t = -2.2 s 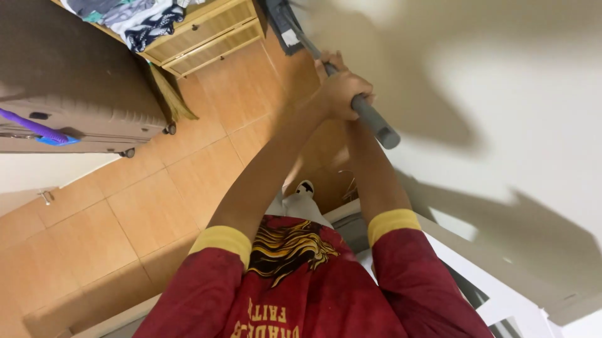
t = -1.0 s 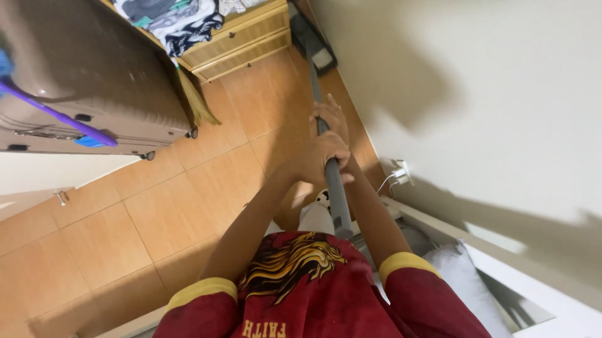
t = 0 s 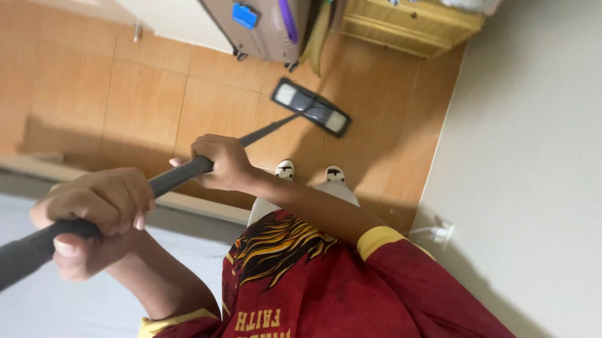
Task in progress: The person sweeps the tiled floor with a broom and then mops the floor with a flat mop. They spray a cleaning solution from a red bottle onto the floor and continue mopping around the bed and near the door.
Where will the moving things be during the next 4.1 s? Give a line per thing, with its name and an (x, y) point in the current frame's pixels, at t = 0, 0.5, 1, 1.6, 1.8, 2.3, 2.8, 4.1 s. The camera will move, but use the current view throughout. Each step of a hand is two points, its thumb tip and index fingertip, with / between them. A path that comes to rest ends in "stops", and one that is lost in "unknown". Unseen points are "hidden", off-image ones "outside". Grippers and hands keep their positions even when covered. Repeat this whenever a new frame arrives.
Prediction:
grey flat mop: (274, 126) (212, 164) (182, 178) (91, 148) (75, 153) outside (49, 117) outside
left hand: (72, 231)/(119, 226) (336, 224)/(317, 226) (332, 247)/(306, 257) (126, 159)/(126, 170) (107, 158)/(105, 170) (4, 205)/(26, 224) (136, 230)/(111, 230) (20, 94)/(29, 95)
right hand: (180, 162)/(210, 167) (244, 192)/(253, 187) (227, 197)/(237, 195) (141, 163)/(114, 149) (117, 163)/(93, 153) (46, 198)/(49, 189) (119, 159)/(122, 152) (46, 95)/(42, 83)

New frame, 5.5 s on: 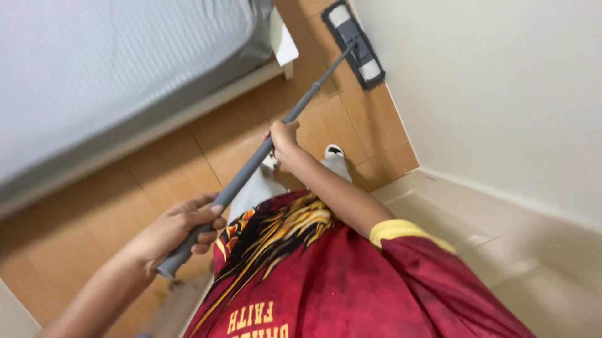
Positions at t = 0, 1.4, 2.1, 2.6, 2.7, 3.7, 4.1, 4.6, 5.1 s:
grey flat mop: (315, 88) outside outside outside outside outside outside outside outside
left hand: (219, 208)/(230, 201) (376, 39)/(371, 37) outside outside outside outside outside outside outside
right hand: (275, 126)/(281, 125) (343, 17)/(337, 11) outside outside outside outside outside outside outside

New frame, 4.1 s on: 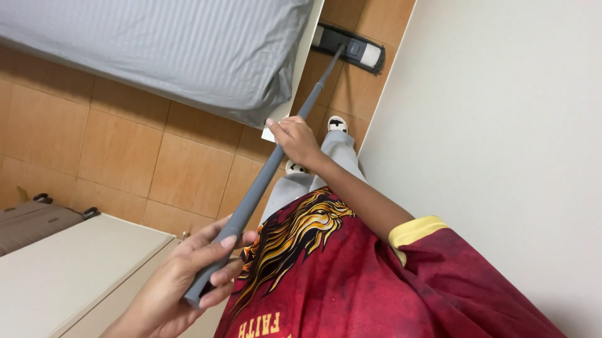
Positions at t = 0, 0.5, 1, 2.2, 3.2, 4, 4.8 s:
grey flat mop: (319, 86) outside outside (329, 87) outside (317, 107) outside
left hand: (230, 235)/(245, 219) (280, 100)/(291, 105) outside (239, 240)/(239, 212) (383, 62)/(379, 65) (192, 286)/(190, 249) (366, 48)/(365, 20)
right hand: (272, 119)/(282, 140) (314, 38)/(310, 57) outside (262, 156)/(275, 163) (379, 26)/(376, 29) (253, 200)/(254, 182) (375, 13)/outside

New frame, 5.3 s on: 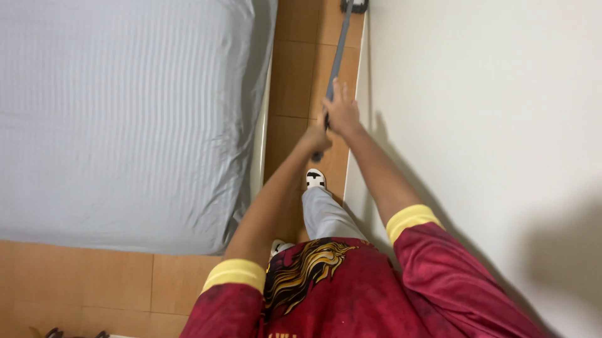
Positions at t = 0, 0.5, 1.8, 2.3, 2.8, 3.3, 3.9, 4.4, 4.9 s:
grey flat mop: (343, 33) (301, 155) (285, 40) (286, 28) (267, 198) (249, 303) (276, 170) (320, 37) outside
left hand: (324, 142)/(322, 107) (248, 293)/(250, 250) (281, 151)/(282, 149) (287, 132)/(281, 122) outside/(235, 310) outside (248, 303)/(243, 265) (307, 139)/(299, 119) (305, 87)/(299, 75)
right hand: (325, 114)/(321, 101) (246, 238)/(254, 237) (275, 133)/(278, 128) (279, 112)/(284, 107) (232, 277)/(249, 274) outside (241, 246)/(252, 244) (293, 116)/(303, 118) (292, 70)/(302, 75)

